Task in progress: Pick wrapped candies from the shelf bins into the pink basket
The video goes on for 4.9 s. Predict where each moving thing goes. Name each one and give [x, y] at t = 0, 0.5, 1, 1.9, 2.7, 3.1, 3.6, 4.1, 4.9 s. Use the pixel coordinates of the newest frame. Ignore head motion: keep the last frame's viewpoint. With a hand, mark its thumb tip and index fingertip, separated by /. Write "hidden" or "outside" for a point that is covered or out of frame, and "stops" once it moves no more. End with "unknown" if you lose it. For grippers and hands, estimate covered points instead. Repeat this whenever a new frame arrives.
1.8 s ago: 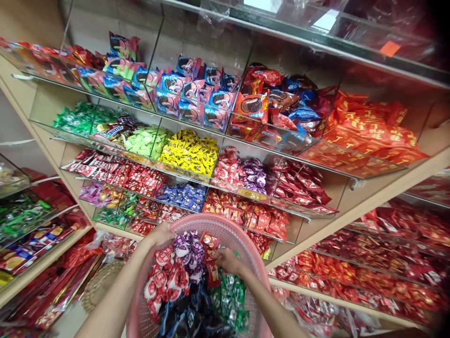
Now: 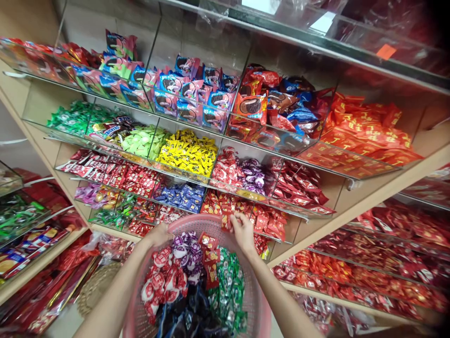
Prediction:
pink plastic basket: [197, 286] [197, 286] [197, 280] [197, 277] [196, 281] [196, 280] [196, 277] [195, 272] [195, 278]
red and gold candy packet: [227, 222] [212, 258] hidden hidden hidden hidden hidden hidden hidden
red and gold candy packet: hidden hidden hidden [221, 198] [212, 233] [208, 252] hidden hidden hidden
right hand: [233, 216]/[230, 218] [213, 248]/[217, 255] unknown

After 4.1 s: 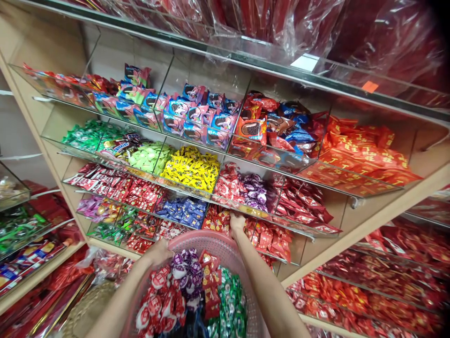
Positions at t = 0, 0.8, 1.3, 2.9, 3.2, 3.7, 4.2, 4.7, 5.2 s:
pink plastic basket: [195, 296] [195, 304] [195, 304] [195, 300] [196, 303] [195, 306] [196, 302] [196, 296] [195, 297]
red and gold candy packet: hidden [224, 264] [222, 273] [221, 275] [222, 275] hidden hidden hidden hidden
red and gold candy packet: hidden hidden hidden [232, 232] [238, 233] [218, 266] hidden hidden hidden
right hand: [231, 210]/[230, 213] [229, 255]/[229, 260] [227, 262]/[226, 264] [231, 225]/[235, 231] [241, 224]/[242, 229] [221, 261]/[226, 264] unknown

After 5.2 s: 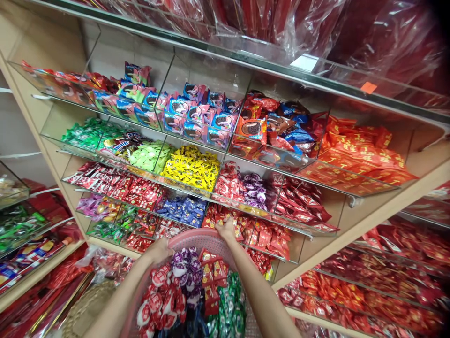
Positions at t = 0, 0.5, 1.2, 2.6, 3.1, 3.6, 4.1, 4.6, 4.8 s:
red and gold candy packet: hidden hidden hidden hidden hidden hidden hidden [226, 237] [219, 256]

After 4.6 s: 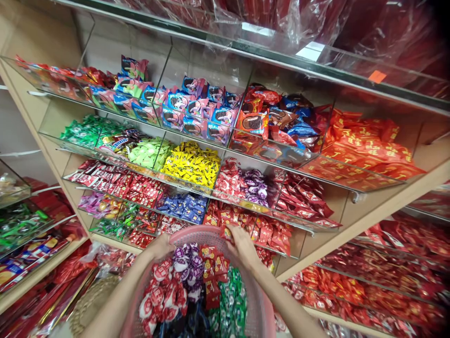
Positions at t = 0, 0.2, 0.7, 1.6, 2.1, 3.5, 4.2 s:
red and gold candy packet: [227, 233] [220, 252] [219, 254] hidden hidden hidden hidden
red and gold candy packet: hidden hidden hidden hidden [232, 221] [219, 248] hidden
right hand: [230, 241]/[226, 225] [225, 259]/[220, 242] [223, 257]/[219, 243] [223, 223]/[231, 221] [229, 222]/[235, 221] [220, 244]/[222, 245] unknown

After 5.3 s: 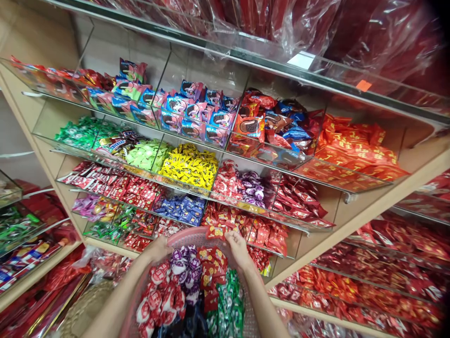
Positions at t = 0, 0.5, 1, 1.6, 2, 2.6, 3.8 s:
red and gold candy packet: [217, 232] [213, 252] hidden hidden hidden hidden hidden
red and gold candy packet: hidden hidden hidden hidden [233, 220] [231, 232] [211, 247]
right hand: [227, 234]/[227, 239] [215, 249]/[216, 256] [232, 227]/[233, 233] [230, 223]/[233, 227] [229, 218]/[234, 226] [234, 231]/[238, 238] [217, 242]/[217, 249]

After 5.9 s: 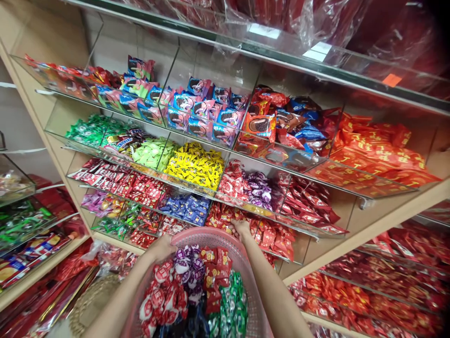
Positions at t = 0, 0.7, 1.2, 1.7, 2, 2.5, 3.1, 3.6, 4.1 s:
red and gold candy packet: [231, 223] [229, 232] [235, 275] [232, 270] [236, 266] [234, 265] stops
right hand: [230, 217]/[233, 222] [239, 234]/[238, 236] [236, 278]/[239, 277] [234, 274]/[236, 272] [244, 263]/[243, 263] [243, 258]/[238, 259] [240, 264]/[237, 259] [240, 231]/[238, 231] [230, 229]/[231, 226]

